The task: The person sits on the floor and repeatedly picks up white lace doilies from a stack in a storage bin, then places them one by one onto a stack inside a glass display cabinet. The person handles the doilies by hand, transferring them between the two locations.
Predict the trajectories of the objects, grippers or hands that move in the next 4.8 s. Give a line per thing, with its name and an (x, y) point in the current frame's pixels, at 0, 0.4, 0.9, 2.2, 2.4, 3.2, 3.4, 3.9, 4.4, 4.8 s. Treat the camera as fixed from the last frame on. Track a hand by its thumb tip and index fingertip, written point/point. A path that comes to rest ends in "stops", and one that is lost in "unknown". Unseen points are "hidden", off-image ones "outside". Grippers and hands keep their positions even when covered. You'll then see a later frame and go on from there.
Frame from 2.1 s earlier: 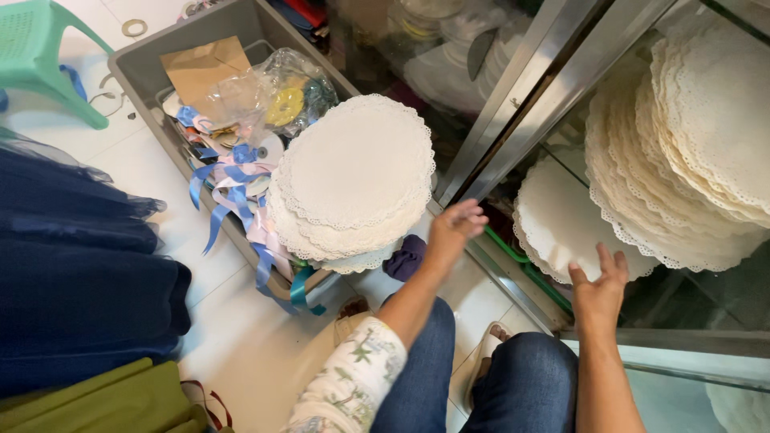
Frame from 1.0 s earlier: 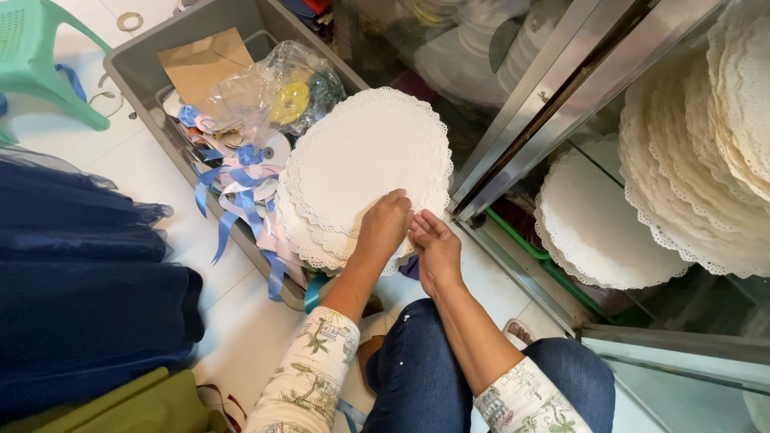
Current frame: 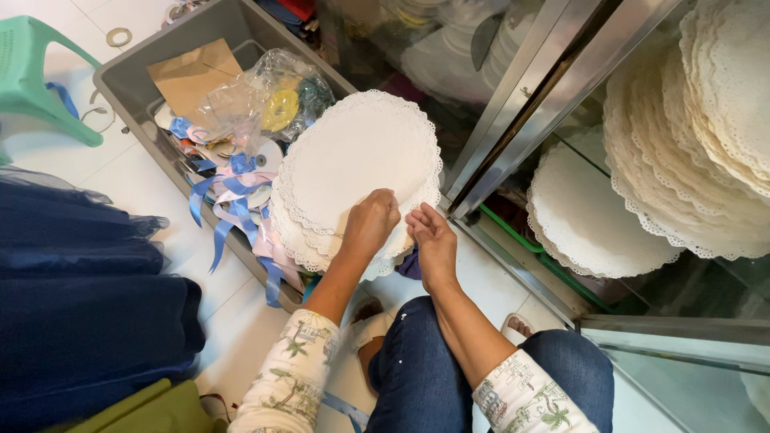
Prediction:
white lace paper doily: (363, 164) (363, 164) (362, 165) (364, 176) (361, 173) (364, 172) (362, 174) (362, 197) (365, 219) (385, 234)
left hand: (393, 208)/(389, 208) (392, 215)/(390, 215) (394, 216)/(394, 212) (366, 260)/(372, 256) (373, 254)/(376, 247) (375, 229)/(379, 222) (355, 222)/(360, 217) (375, 281)/(380, 271) (329, 289)/(344, 285) (357, 284)/(346, 289)
right hand: (416, 229)/(423, 205) (415, 222)/(410, 209) (424, 226)/(423, 213) (417, 216)/(417, 224) (414, 215)/(415, 224) (404, 230)/(413, 215) (417, 223)/(431, 203) (420, 223)/(416, 225) (415, 239)/(423, 215) (440, 247)/(451, 226)

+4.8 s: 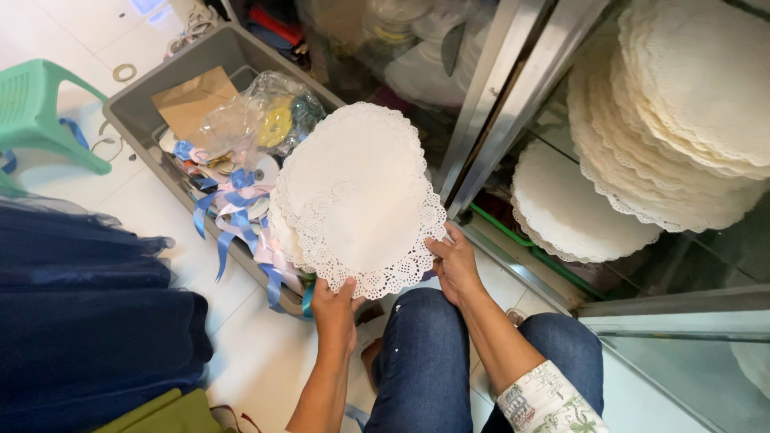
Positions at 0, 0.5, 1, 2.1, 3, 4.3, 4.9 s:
white lace paper doily: (372, 229) (450, 225) (544, 224) (571, 208) (588, 199) stops
white lace paper doily: (353, 166) (353, 166) (353, 166) (353, 166) (353, 166) (351, 184) (382, 220)
left hand: (351, 279)/(340, 283) (419, 275)/(411, 258) (502, 239)/(483, 223) (531, 223)/(523, 205) (415, 239)/(411, 224) (374, 240)/(386, 238) (387, 258)/(367, 249)
right hand: (426, 239)/(437, 221) (502, 248)/(505, 217) (590, 265)/(606, 234) (606, 241)/(623, 224) (474, 220)/(472, 205) (409, 214)/(411, 216) (445, 225)/(460, 200)

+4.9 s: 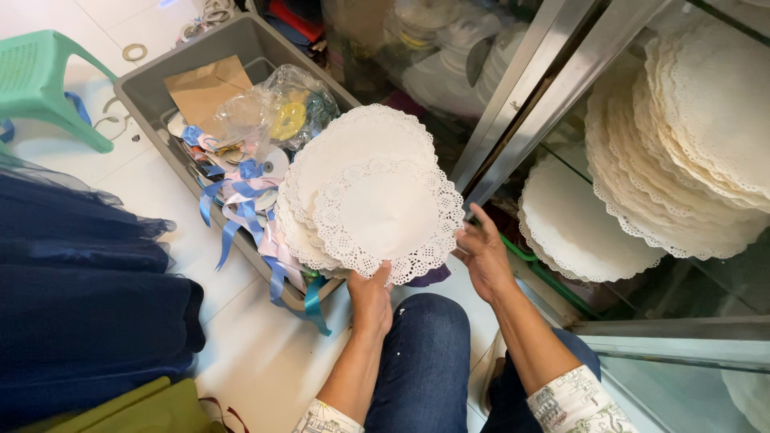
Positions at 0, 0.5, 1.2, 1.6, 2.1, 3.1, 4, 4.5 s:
white lace paper doily: (389, 220) (436, 224) (545, 244) (586, 235) (588, 224) (587, 220) (580, 208) (580, 208)
left hand: (393, 258)/(372, 247) (433, 266)/(419, 257) (521, 270)/(510, 258) (542, 253)/(522, 231) (541, 247)/(541, 224) (544, 249)/(533, 227) (397, 209)/(396, 190) (403, 210)/(398, 203)
right hand: (455, 229)/(470, 206) (492, 253)/(497, 216) (584, 290)/(596, 259) (610, 286)/(628, 262) (606, 270)/(631, 250) (614, 275)/(639, 263) (434, 214)/(434, 196) (424, 220)/(424, 201)

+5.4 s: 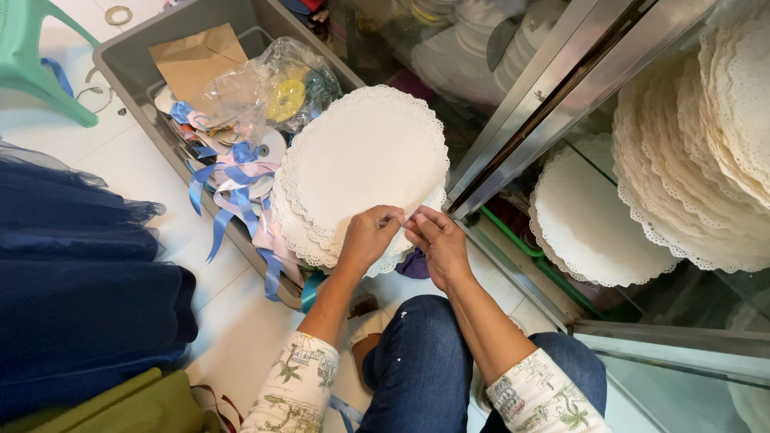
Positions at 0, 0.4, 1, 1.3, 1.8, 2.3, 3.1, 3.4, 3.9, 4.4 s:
left hand: (402, 219)/(403, 218) (398, 220)/(400, 218) (398, 221)/(403, 223) (399, 223)/(404, 225) (406, 232)/(407, 226) (391, 220)/(393, 220) (415, 231)/(409, 214) (406, 230)/(404, 211) stops
right hand: (419, 216)/(418, 209) (425, 217)/(419, 214) (420, 221)/(416, 220) (419, 222)/(417, 222) (422, 226)/(420, 225) (437, 222)/(436, 217) (471, 215)/(451, 216) (473, 214)/(452, 214) (472, 216)/(451, 216) (447, 210)/(421, 217)

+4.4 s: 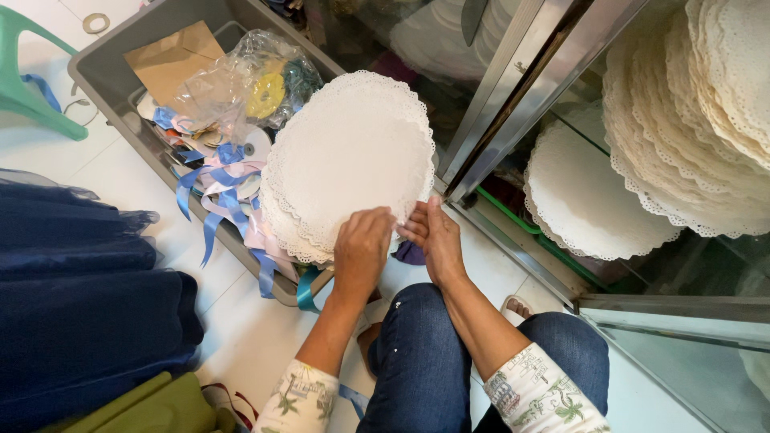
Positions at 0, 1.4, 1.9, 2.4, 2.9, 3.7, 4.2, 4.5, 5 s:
white lace paper doily: (354, 154) (451, 206) (538, 222) (593, 217) (592, 203) (603, 193) stops
left hand: (392, 224)/(395, 220) (420, 254)/(399, 231) (502, 263)/(482, 235) (544, 236)/(526, 205) (552, 231)/(556, 210) (550, 230)/(537, 207) (450, 209)/(454, 189) (393, 234)/(384, 204) (394, 228)/(389, 219)
right hand: (435, 195)/(411, 203) (507, 233)/(511, 224) (597, 262)/(611, 251) (625, 267)/(642, 262) (621, 248)/(636, 252) (628, 250)/(652, 248) (583, 235)/(603, 214) (457, 234)/(459, 211) (423, 237)/(422, 217)

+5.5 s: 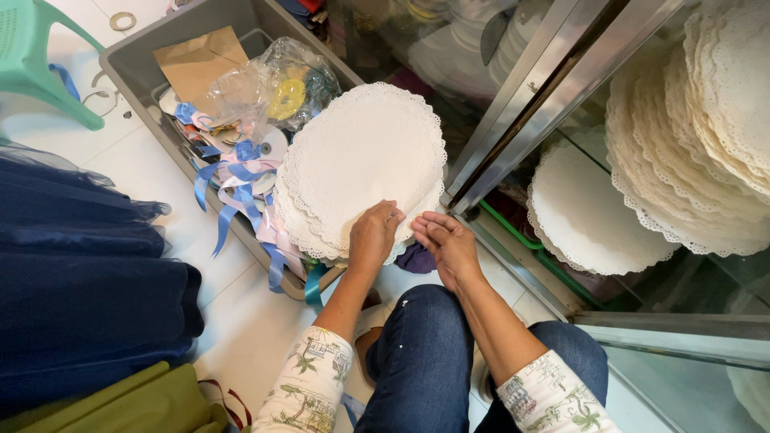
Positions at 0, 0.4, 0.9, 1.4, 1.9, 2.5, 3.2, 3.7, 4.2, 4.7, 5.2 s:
white lace paper doily: (367, 160) (368, 158) (369, 164) (378, 188) (432, 202) (546, 233) (605, 221) (599, 218) (608, 214) (611, 206) (611, 206)
left hand: (403, 216)/(400, 216) (399, 216)/(398, 216) (369, 243)/(384, 251) (362, 248)/(341, 236) (400, 248)/(383, 226) (503, 249)/(488, 228) (573, 252)/(567, 219) (569, 255)/(554, 230) (578, 251)/(554, 228) (526, 222)/(520, 206) (406, 206)/(404, 179)
right hand: (428, 227)/(423, 215) (431, 198)/(416, 204) (417, 205)/(429, 216) (434, 224)/(441, 232) (489, 213)/(504, 195) (600, 264)/(603, 238) (624, 260)/(643, 244) (620, 254)/(640, 247) (633, 252)/(656, 244) (621, 253)/(635, 234) (484, 223)/(488, 196)

